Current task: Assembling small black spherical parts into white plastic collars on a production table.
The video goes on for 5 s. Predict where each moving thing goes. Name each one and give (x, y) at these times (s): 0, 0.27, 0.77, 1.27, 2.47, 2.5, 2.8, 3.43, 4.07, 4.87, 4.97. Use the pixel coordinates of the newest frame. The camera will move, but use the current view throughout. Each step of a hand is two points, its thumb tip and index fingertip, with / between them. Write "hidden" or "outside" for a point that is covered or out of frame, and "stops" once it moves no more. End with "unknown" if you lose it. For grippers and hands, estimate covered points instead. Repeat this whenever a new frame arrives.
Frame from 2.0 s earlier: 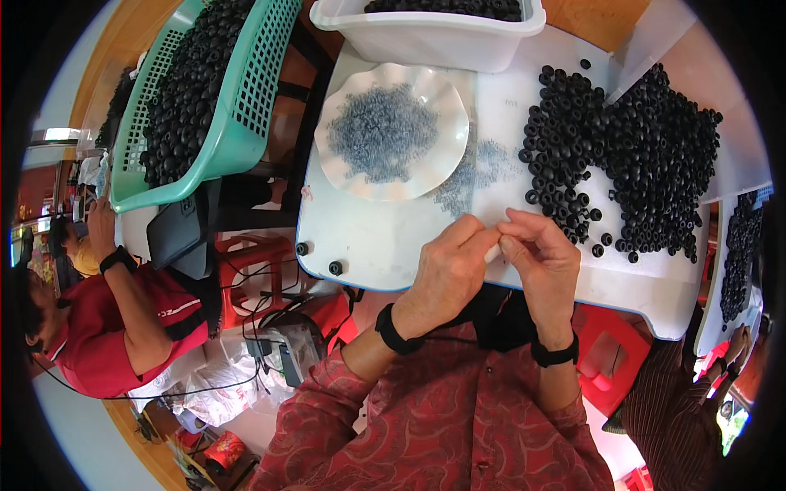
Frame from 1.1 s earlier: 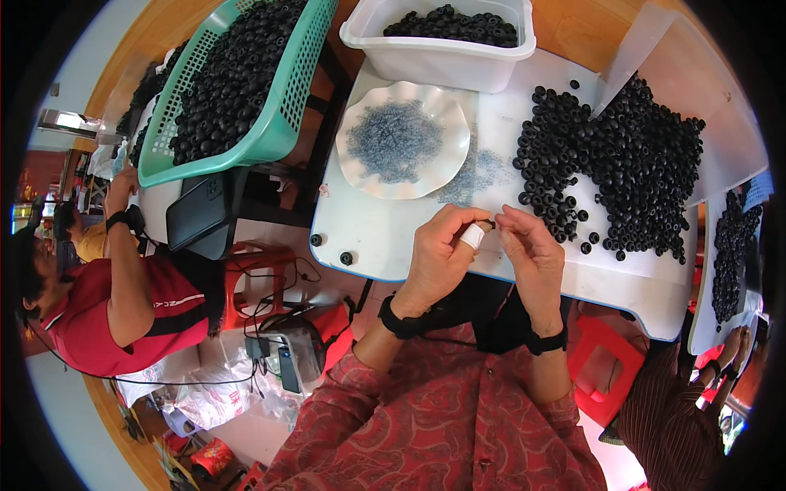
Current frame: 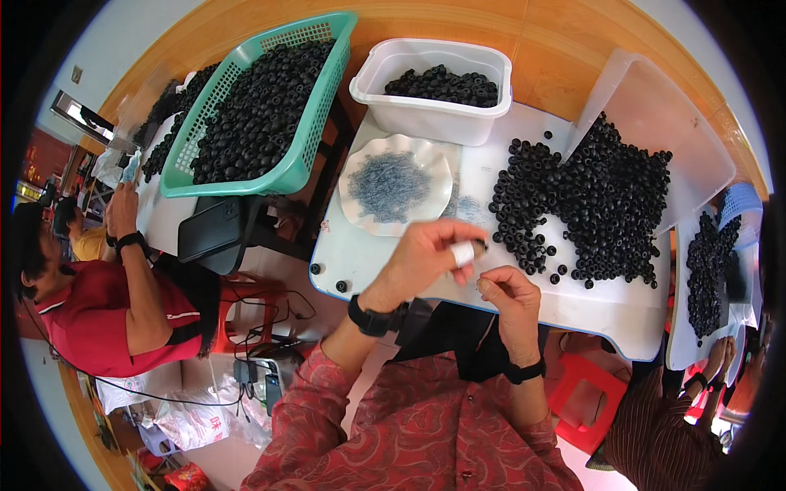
black hemispherical part: (555, 279) (555, 279) (555, 279) (555, 279) (485, 285) (482, 284) (459, 276) (444, 269) stops
left hand: (472, 249)/(484, 238) (465, 115)/(470, 111) (482, 215)/(492, 205) (486, 252)/(491, 230) (476, 289)/(487, 275) (473, 288)/(483, 275) (454, 280)/(461, 265) (439, 277)/(446, 255) (443, 277)/(451, 258) unknown
right hand: (482, 283)/(483, 280) (480, 288)/(481, 286) (487, 291)/(488, 289) (526, 294)/(529, 289) (489, 294)/(491, 280) (486, 293)/(488, 279) (464, 286)/(464, 271) (483, 253)/(477, 227) (487, 252)/(495, 226) (487, 247)/(490, 229) (488, 247)/(490, 230)

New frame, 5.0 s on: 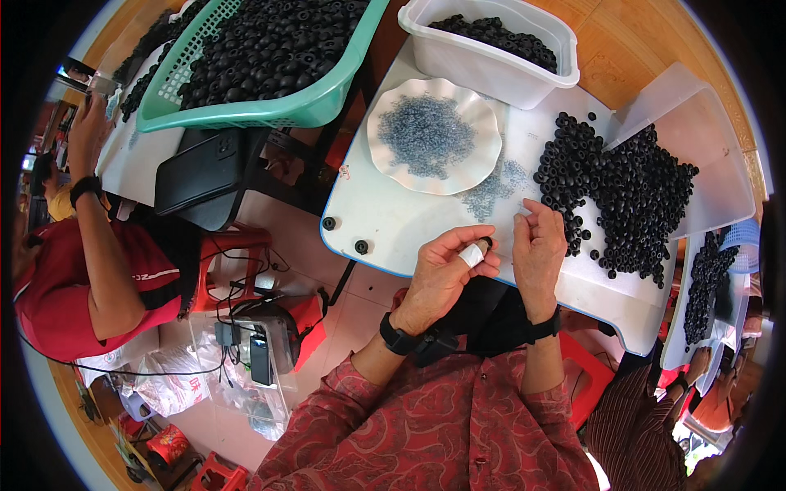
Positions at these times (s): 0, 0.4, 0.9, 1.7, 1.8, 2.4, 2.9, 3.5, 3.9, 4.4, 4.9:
black hemispherical part: (486, 242) (489, 242) (489, 253) (498, 252) (498, 254) (504, 262) (515, 267) (524, 273) stops
left hand: (480, 247)/(489, 227) (479, 247)/(490, 226) (478, 257)/(492, 234) (487, 256)/(499, 236) (488, 258)/(499, 238) (495, 266)/(508, 250) (505, 269)/(520, 255) (514, 272)/(526, 261) unknown
right hand: (523, 219)/(529, 202) (520, 217)/(529, 210) (526, 214)/(531, 212) (511, 260)/(510, 261) (510, 261)/(511, 262) (510, 263)/(515, 266) (525, 271)/(525, 271) (551, 272)/(552, 272) (572, 257)/(579, 249) (570, 268)/(577, 267) (558, 275)/(563, 270)

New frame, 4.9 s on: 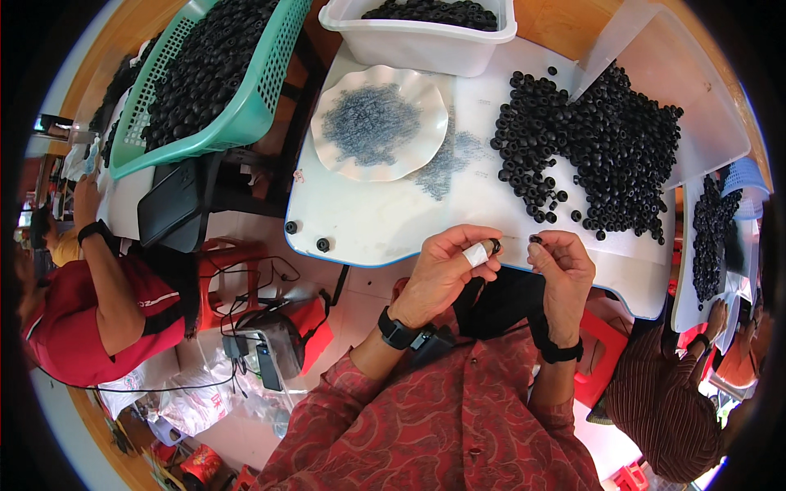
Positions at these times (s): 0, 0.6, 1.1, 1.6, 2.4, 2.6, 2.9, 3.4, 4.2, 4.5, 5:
black hemispherical part: (536, 239) (507, 246) (504, 247) (502, 249) (501, 251) (499, 251) (502, 250) (496, 254) stops
right hand: (535, 244)/(541, 238) (511, 254)/(510, 240) (507, 255)/(509, 242) (507, 256)/(510, 244) (503, 258)/(504, 246) (501, 258)/(501, 245) (505, 257)/(511, 242) (501, 264)/(504, 250) stops

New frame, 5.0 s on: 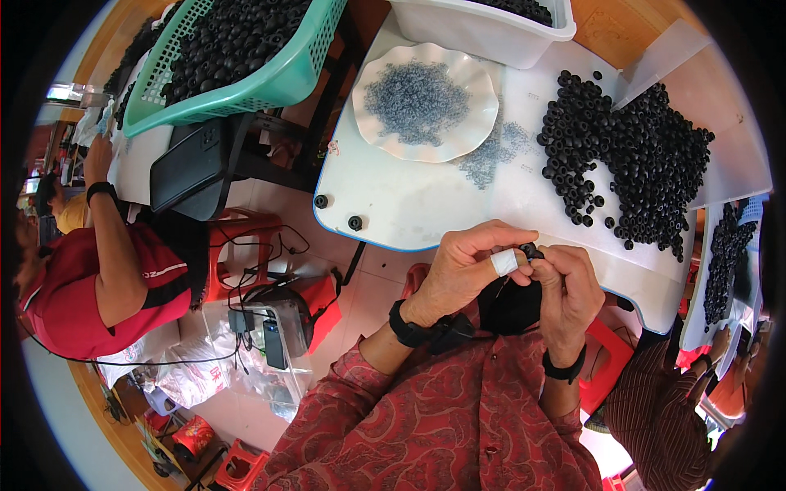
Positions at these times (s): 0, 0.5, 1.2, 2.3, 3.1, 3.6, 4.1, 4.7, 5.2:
black hemispherical part: (527, 250) (525, 251) (521, 247) hidden hidden hidden hidden hidden (520, 206)
black hemispherical part: (536, 254) (534, 254) (530, 249) hidden hidden hidden hidden hidden (525, 208)
left hand: (520, 256)/(534, 237) (518, 258)/(531, 237) (514, 253)/(527, 234) (504, 204)/(519, 193) (508, 213)/(522, 197) (507, 214)/(515, 206) (509, 216)/(517, 210) (508, 212)/(519, 203) (512, 214)/(525, 195)
right hand: (535, 260)/(545, 251) (533, 262)/(542, 255) (536, 258)/(540, 243) (520, 213)/(523, 205) (534, 215)/(530, 207) (518, 215)/(520, 194) (532, 215)/(528, 195) (528, 210)/(531, 193) (526, 216)/(530, 202)

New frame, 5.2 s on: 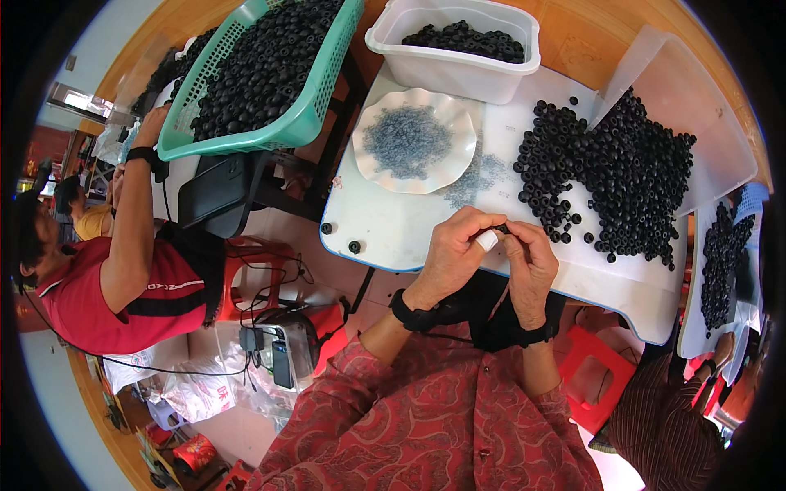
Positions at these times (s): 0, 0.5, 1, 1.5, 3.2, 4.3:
black hemispherical part: (500, 228) (500, 228) (503, 188) hidden hidden hidden
left hand: (494, 235)/(503, 217) (493, 238)/(504, 219) (498, 195)/(508, 187) (471, 44)/(474, 37) (495, 237)/(502, 226) (500, 246)/(515, 242)
right hand: (507, 237)/(510, 224) (509, 239)/(512, 229) (506, 243)/(510, 242) (501, 242)/(505, 239) (577, 246)/(582, 242) (548, 254)/(556, 246)

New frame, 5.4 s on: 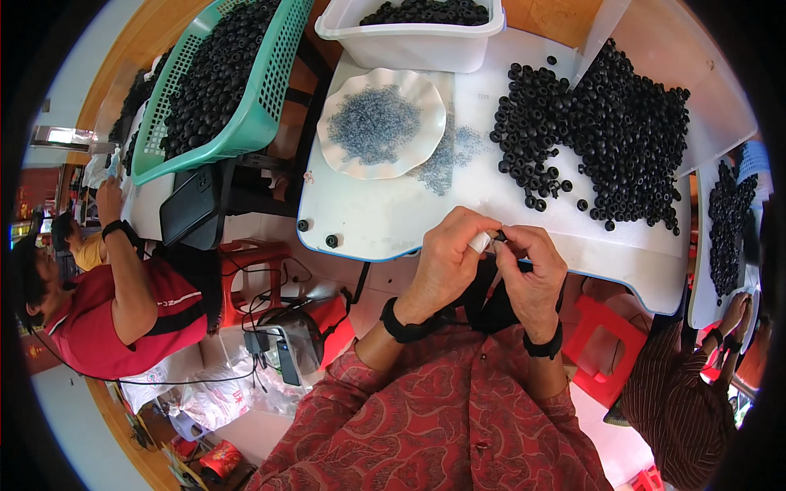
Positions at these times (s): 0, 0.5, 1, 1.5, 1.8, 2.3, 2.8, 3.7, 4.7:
right hand: (502, 245)/(509, 229) (500, 248)/(505, 231) (501, 248)/(507, 231) (500, 249)/(505, 232) (499, 248)/(505, 232) (505, 245)/(515, 232) (504, 244)/(509, 234) (559, 199)/(566, 192) (553, 222)/(553, 211)

